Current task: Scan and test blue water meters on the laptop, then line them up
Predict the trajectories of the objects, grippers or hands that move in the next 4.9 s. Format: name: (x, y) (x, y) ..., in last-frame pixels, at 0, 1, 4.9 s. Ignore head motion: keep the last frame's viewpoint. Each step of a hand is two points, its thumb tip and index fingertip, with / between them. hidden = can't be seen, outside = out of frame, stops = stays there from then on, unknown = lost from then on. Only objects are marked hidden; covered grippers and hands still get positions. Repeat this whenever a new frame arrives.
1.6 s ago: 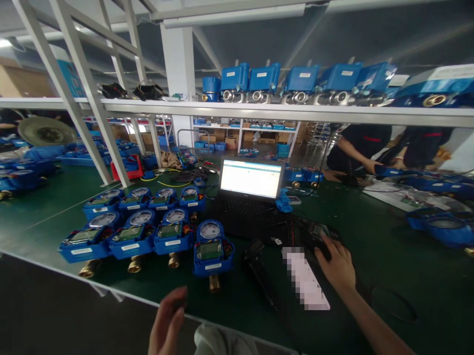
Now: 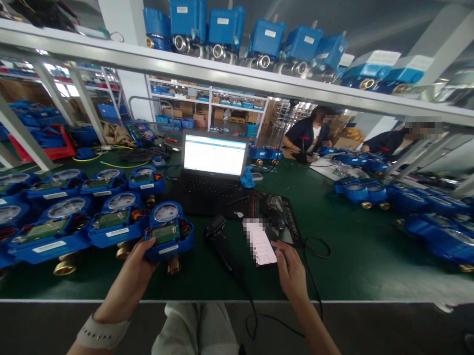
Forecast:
right hand: (278, 252)/(271, 247) (278, 255)/(271, 264) unknown

